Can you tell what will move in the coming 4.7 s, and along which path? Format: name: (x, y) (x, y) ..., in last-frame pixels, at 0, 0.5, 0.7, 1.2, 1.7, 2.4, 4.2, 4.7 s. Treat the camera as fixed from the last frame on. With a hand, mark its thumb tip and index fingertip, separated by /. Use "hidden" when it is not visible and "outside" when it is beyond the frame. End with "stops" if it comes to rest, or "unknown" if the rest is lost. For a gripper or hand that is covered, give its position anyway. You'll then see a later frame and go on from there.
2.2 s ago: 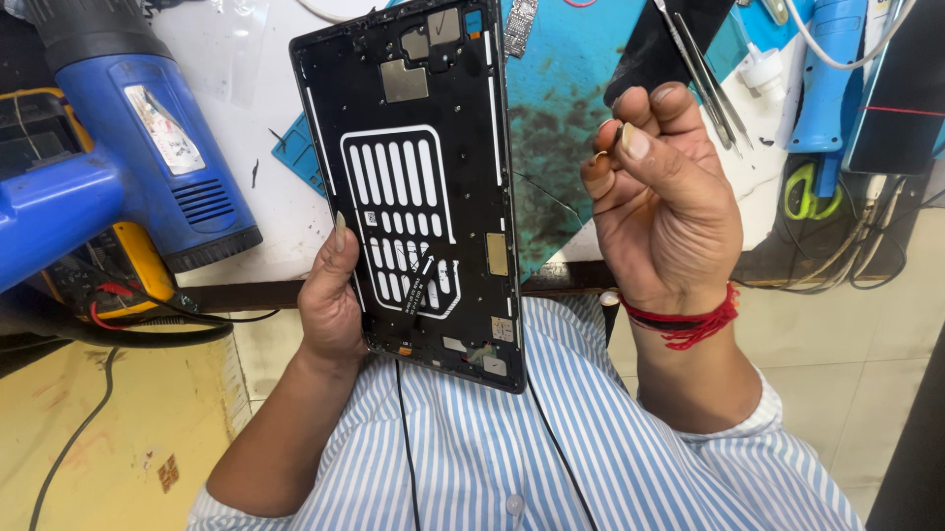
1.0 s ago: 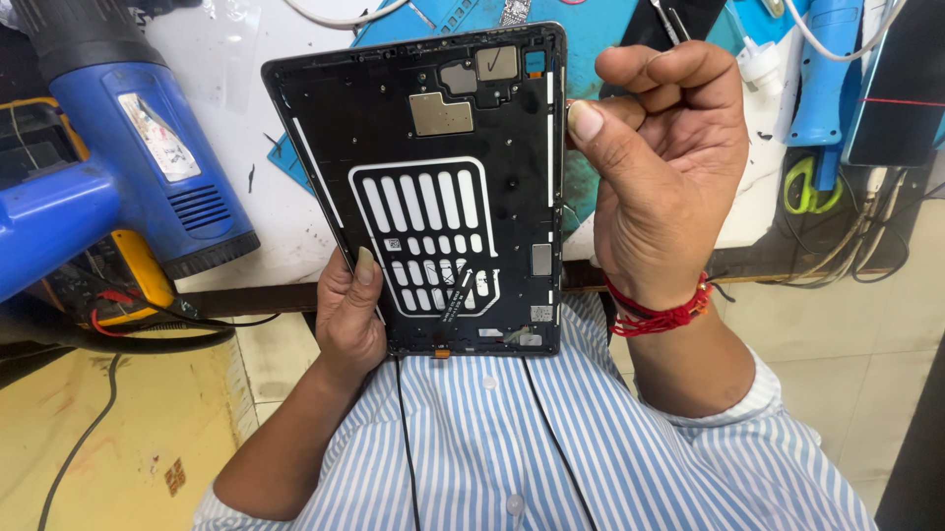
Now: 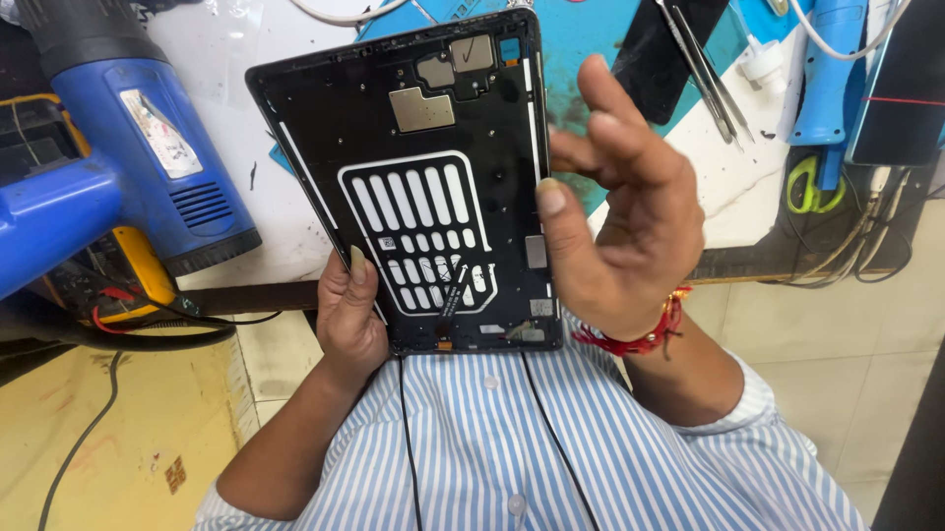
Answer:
black tablet frame with white slotted pattern: (416, 195) (425, 197) (423, 198) (417, 185) (411, 170) (447, 141) (369, 141) (443, 157)
left hand: (363, 260)/(391, 229) (365, 259)/(395, 229) (367, 259)/(395, 228) (366, 249)/(392, 215) (347, 210)/(372, 174) (445, 212)/(450, 167) (280, 171)/(328, 153) (413, 71)/(436, 92)
right hand: (554, 181)/(601, 119) (550, 159)/(570, 106) (557, 155)/(574, 100) (552, 179)/(534, 154) (510, 104)/(502, 76) (534, 256)/(563, 191) outside (647, 38)/(658, 31)

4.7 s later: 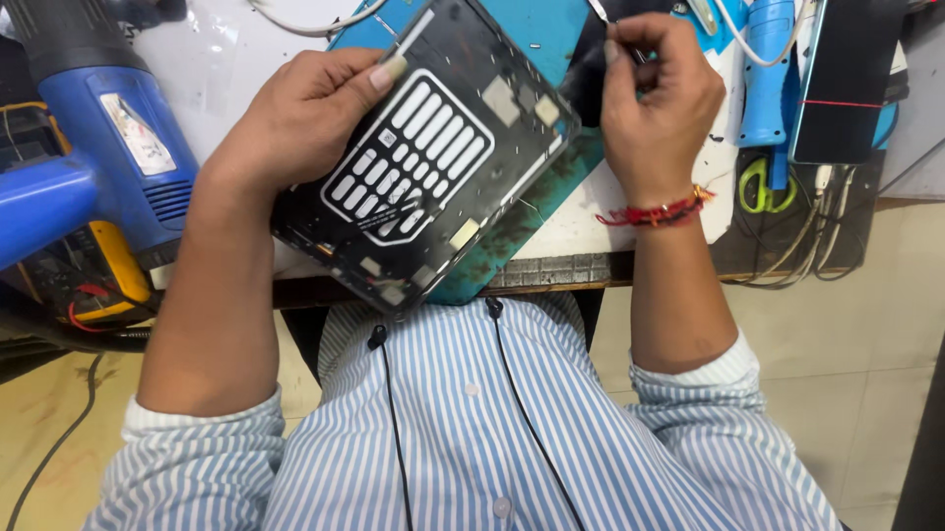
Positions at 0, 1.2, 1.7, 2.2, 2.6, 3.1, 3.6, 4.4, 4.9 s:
black tablet frame with white slotted pattern: (424, 152) (422, 135) (431, 144) (404, 121) (406, 118) (405, 119) (419, 122) (405, 108) (397, 108)
left hand: (394, 70)/(418, 92) (418, 266)/(321, 181) (392, 262)/(346, 220) (316, 194)/(272, 172) (310, 187)/(267, 164) (326, 201)/(282, 179) (386, 237)/(339, 187) (385, 209)/(295, 149) (389, 221)/(296, 151)
right hand: (611, 42)/(620, 35) (565, 164)/(582, 154) (580, 205)/(588, 163) (581, 158)/(592, 128) (574, 140)/(595, 125) (601, 122)/(597, 126) (570, 160)/(585, 140) (569, 40)/outside (585, 19)/outside

